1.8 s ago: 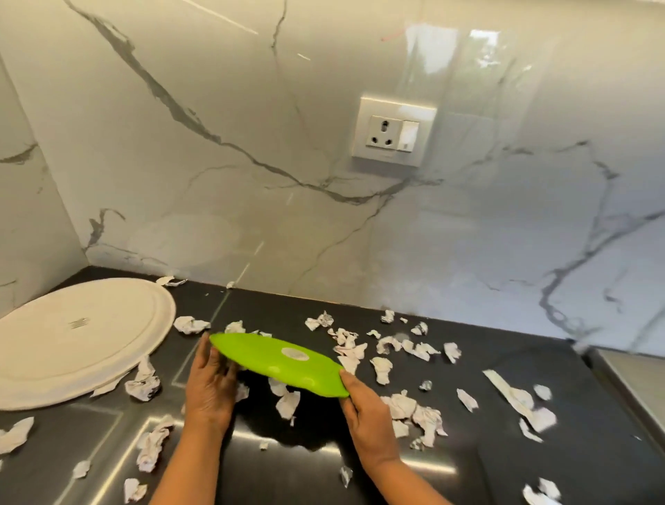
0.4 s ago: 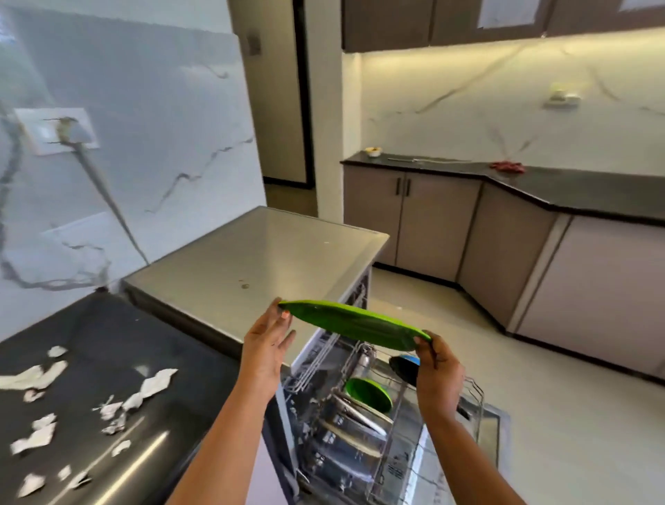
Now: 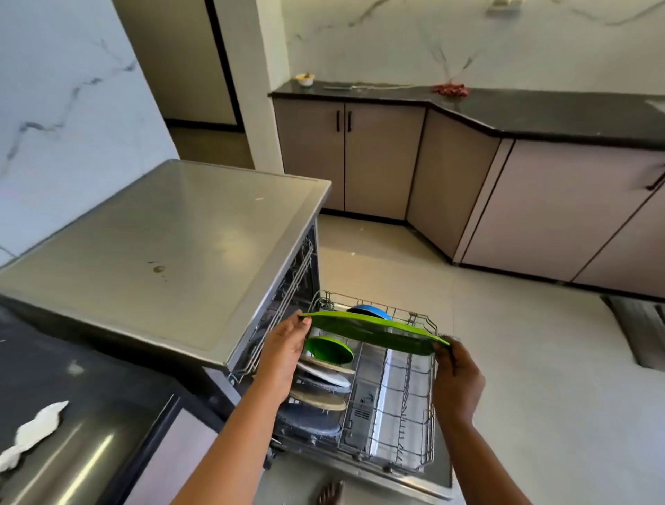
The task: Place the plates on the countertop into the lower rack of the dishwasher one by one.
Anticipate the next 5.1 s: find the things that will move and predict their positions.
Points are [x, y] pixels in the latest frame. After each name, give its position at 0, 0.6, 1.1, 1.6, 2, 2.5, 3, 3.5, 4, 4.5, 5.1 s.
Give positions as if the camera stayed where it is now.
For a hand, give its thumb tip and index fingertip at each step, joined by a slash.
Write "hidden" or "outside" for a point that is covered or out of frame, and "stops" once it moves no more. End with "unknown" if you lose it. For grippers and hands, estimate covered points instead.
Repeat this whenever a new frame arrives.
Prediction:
green leaf-shaped plate: [374, 331] [389, 331] [396, 361] [396, 369] [392, 375] [388, 369] [377, 369] [377, 369] hidden hidden hidden
left hand: [312, 326]/[315, 321] [346, 322]/[345, 318] [362, 355]/[357, 355] [367, 367]/[361, 367] [369, 369]/[361, 366] [368, 373]/[364, 369] [346, 365]/[346, 362] [303, 331]/[304, 327] [142, 428]/[146, 421] outside unknown
right hand: [440, 345]/[436, 337] [436, 344]/[433, 334] [433, 371]/[432, 365] [430, 377]/[429, 372] [427, 387]/[419, 385] [419, 388]/[415, 373] [380, 377]/[379, 358] [349, 356]/[343, 335] [268, 371]/[260, 350] outside unknown

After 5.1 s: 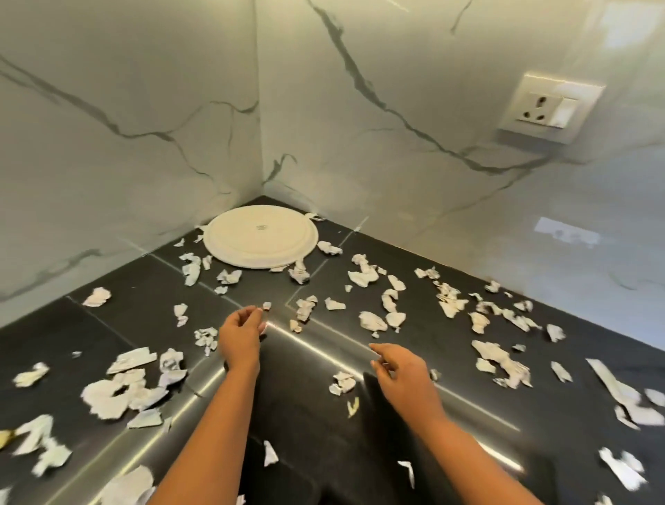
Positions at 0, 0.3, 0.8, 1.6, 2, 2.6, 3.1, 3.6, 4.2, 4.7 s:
large white plate with leaf print: [261, 235] [261, 235] [261, 235] [274, 225] [266, 239] [322, 267] [480, 278] hidden hidden hidden
left hand: [258, 312]/[257, 313] [255, 298]/[243, 293] [233, 263]/[228, 260] [237, 243]/[239, 243] [216, 239]/[223, 240] [242, 240]/[255, 229] [386, 235]/[388, 221] outside unknown
right hand: [375, 362]/[369, 344] [327, 330]/[323, 315] [311, 279]/[322, 268] [305, 256]/[314, 238] [316, 251]/[313, 232] [390, 279]/[385, 264] [577, 339]/[574, 366] unknown

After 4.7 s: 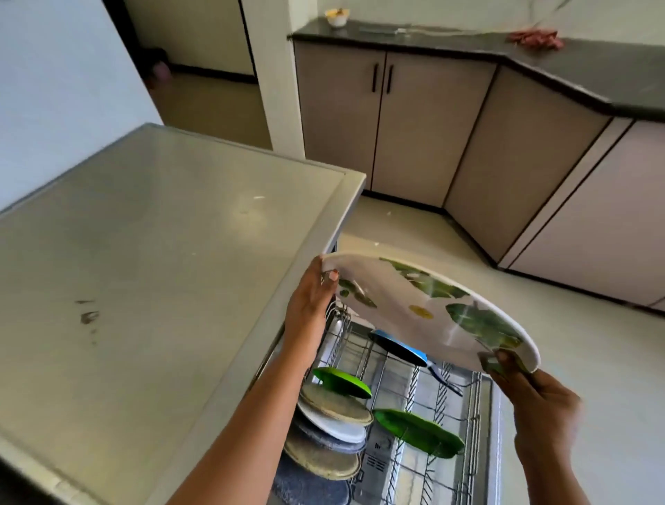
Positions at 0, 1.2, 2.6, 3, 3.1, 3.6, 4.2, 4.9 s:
large white plate with leaf print: [428, 312] [366, 347] [251, 309] stops
lower wire dishwasher rack: [384, 427] [384, 427] [387, 419] [370, 409] [355, 401] [307, 380] [263, 359] [269, 365]
left hand: [343, 270]/[341, 256] [336, 328]/[326, 316] [484, 503]/[470, 478] [451, 477]/[446, 475] [434, 464]/[429, 463] [359, 427]/[359, 426] [290, 385]/[291, 390] [298, 396]/[298, 398]
right hand: [500, 359]/[498, 357] [403, 352]/[402, 347] [471, 452]/[469, 454] [443, 443]/[445, 443] [426, 436]/[427, 438] [358, 400]/[357, 404] [296, 367]/[299, 368] [366, 422]/[363, 429]

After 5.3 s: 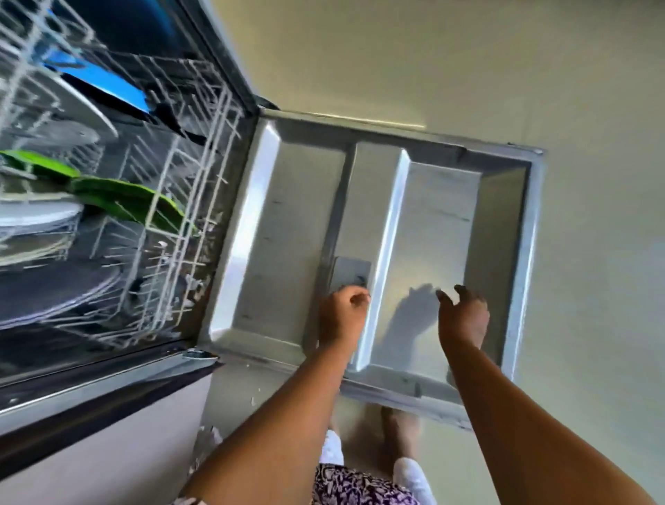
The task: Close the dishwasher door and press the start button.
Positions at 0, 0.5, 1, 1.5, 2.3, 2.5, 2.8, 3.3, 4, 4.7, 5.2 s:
steel dishwasher door: [376, 255] [369, 259] [370, 258] [388, 264] [220, 158] hidden hidden hidden hidden outside hidden
left hand: [367, 298]/[369, 296] [417, 317]/[415, 312] [425, 309]/[420, 303] [451, 323]/[444, 313] unknown
right hand: [444, 289]/[459, 286] [503, 322]/[506, 346] [509, 322]/[485, 335] [551, 330]/[527, 353] unknown

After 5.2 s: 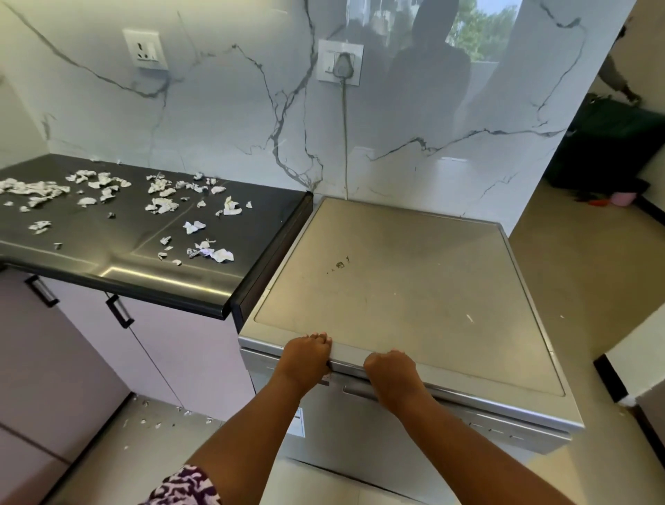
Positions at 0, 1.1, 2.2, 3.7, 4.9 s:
left hand: [328, 361]/[325, 333] [274, 234]/[273, 216] [332, 95]/[324, 59] [303, 258]/[313, 247] [252, 361]/[275, 315]
right hand: [394, 380]/[386, 372] [274, 262]/[292, 260] [327, 173]/[341, 151] [303, 250]/[333, 251] [264, 420]/[280, 374]

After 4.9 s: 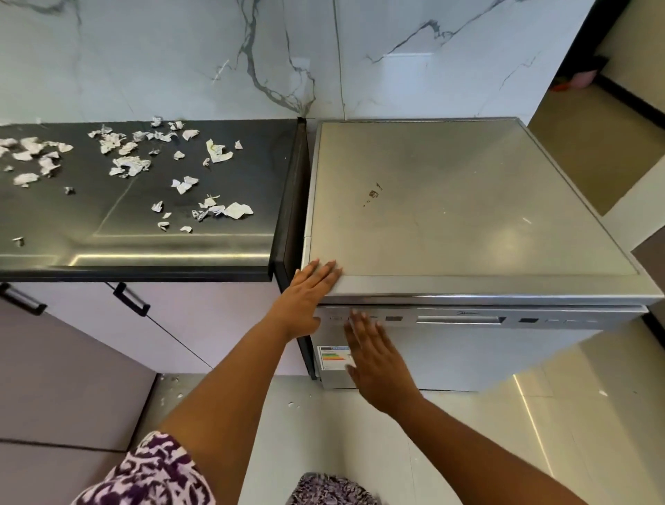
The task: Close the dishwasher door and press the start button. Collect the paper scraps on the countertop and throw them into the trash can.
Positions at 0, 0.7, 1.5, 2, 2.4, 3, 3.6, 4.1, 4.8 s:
left hand: [320, 317]/[336, 264] [317, 311]/[334, 264] [337, 316]/[334, 262] [390, 275]/[404, 284] [390, 273]/[401, 285] [386, 269]/[402, 277] [322, 269]/[311, 242] [211, 237]/[198, 212] [148, 235]/[127, 206]
right hand: [348, 369]/[353, 323] [339, 372]/[342, 328] [365, 338]/[363, 305] [413, 279]/[388, 289] [415, 280]/[389, 291] [414, 272]/[392, 284] [353, 262]/[360, 255] [249, 230]/[265, 218] [172, 221]/[191, 206]

